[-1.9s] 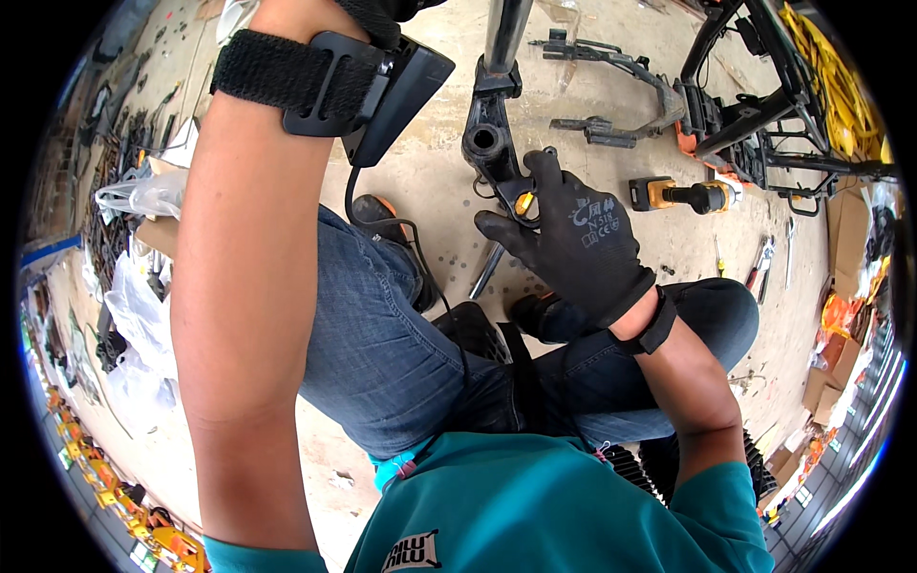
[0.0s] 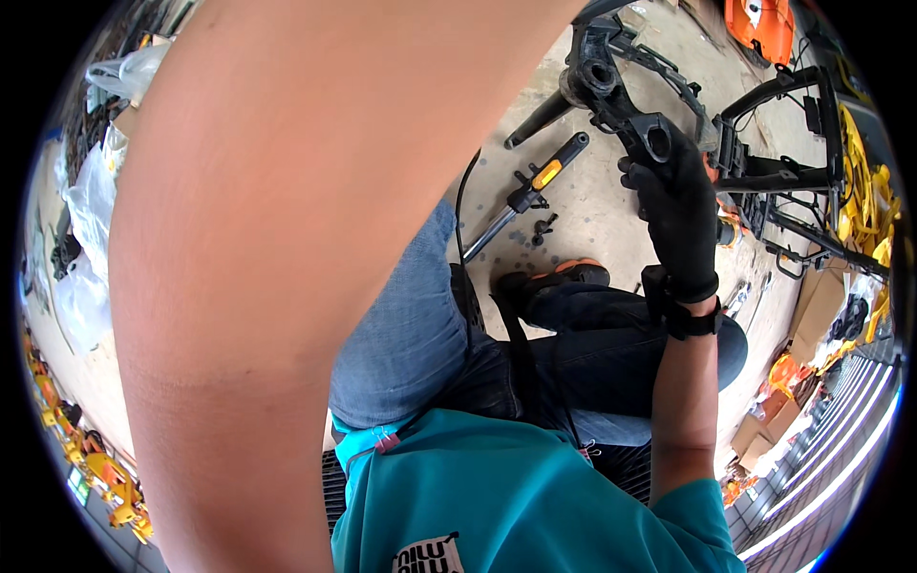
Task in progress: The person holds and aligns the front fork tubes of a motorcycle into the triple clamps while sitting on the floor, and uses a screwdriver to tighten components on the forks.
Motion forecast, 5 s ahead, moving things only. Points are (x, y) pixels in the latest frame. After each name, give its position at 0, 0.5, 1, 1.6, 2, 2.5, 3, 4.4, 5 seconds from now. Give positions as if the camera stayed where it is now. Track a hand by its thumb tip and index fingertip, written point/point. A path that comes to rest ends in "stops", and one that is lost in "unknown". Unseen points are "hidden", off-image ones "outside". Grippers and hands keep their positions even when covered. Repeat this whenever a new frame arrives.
black triple clamp with fork tube: (595, 60) (590, 58) (617, 77) (634, 80) (618, 79) (616, 66) (626, 62) (640, 100) (628, 80)
right hand: (635, 172)/(646, 128) (590, 194)/(579, 147) (564, 204)/(542, 174) (590, 171)/(555, 174) (614, 165)/(558, 161) (648, 146)/(583, 136) (643, 144)/(579, 134) (712, 131)/(677, 104) (662, 167)/(636, 144)

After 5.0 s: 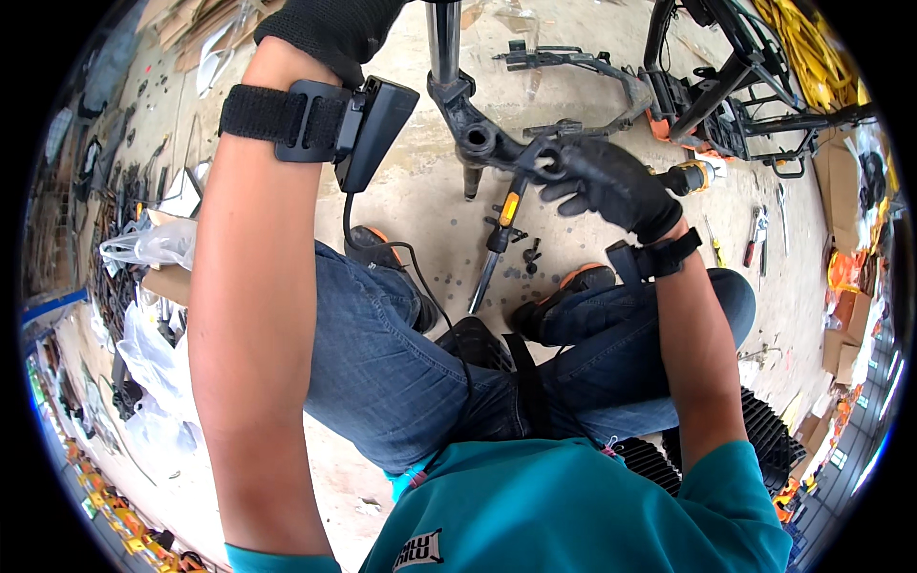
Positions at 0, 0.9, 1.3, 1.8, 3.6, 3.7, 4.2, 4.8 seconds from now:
black triple clamp with fork tube: (466, 120) (460, 134) (464, 137) (466, 139) (462, 139) stops
right hand: (565, 161)/(542, 151) (472, 208)/(456, 211) (466, 208)/(449, 220) (496, 174)/(484, 198) (510, 192)/(501, 206) (509, 192)/(500, 204) (511, 190)/(507, 203) (518, 202)/(507, 194)

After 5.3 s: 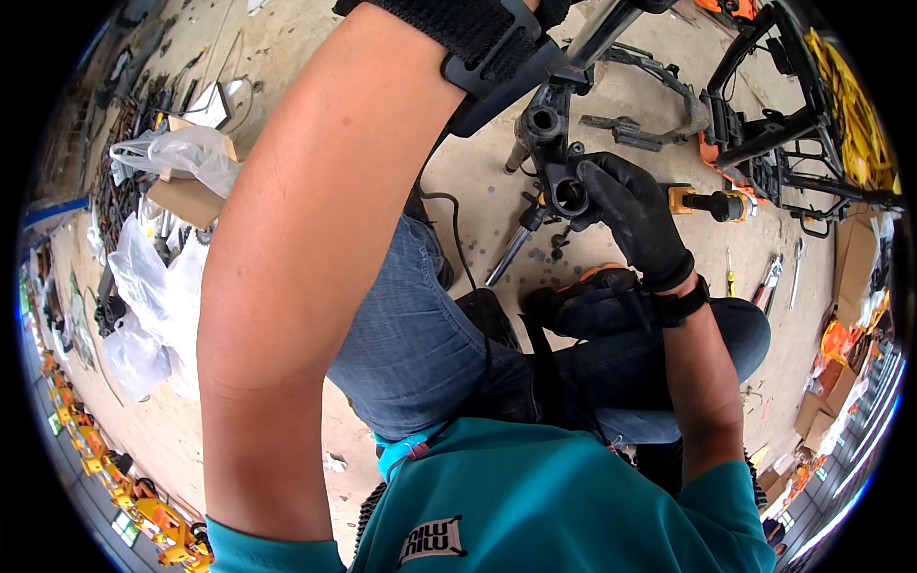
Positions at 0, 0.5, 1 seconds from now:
left hand: outside outside (750, 6)/outside
right hand: (589, 192)/(574, 159) (579, 168)/(563, 174) (573, 175)/(560, 183)

